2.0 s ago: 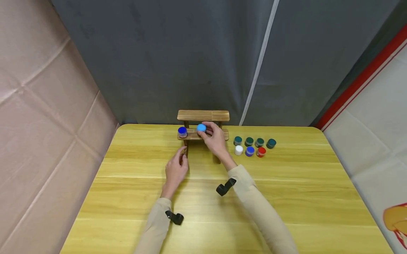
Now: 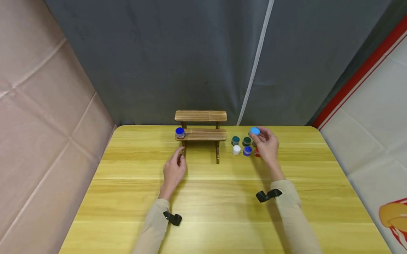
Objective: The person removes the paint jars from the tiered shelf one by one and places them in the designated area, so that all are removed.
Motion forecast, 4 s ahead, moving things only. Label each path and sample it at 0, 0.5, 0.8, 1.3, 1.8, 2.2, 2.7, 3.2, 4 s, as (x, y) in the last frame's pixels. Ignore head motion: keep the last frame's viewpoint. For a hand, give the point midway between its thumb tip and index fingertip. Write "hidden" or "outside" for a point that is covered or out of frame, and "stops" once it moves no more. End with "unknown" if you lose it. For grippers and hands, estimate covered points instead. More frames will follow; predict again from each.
light blue paint jar: (255, 132) (267, 136) (271, 140) (273, 147) (272, 152) stops
right hand: (255, 131) (268, 135) (272, 138) (276, 146) (273, 150) (275, 149) (274, 137) (260, 127) (229, 114)

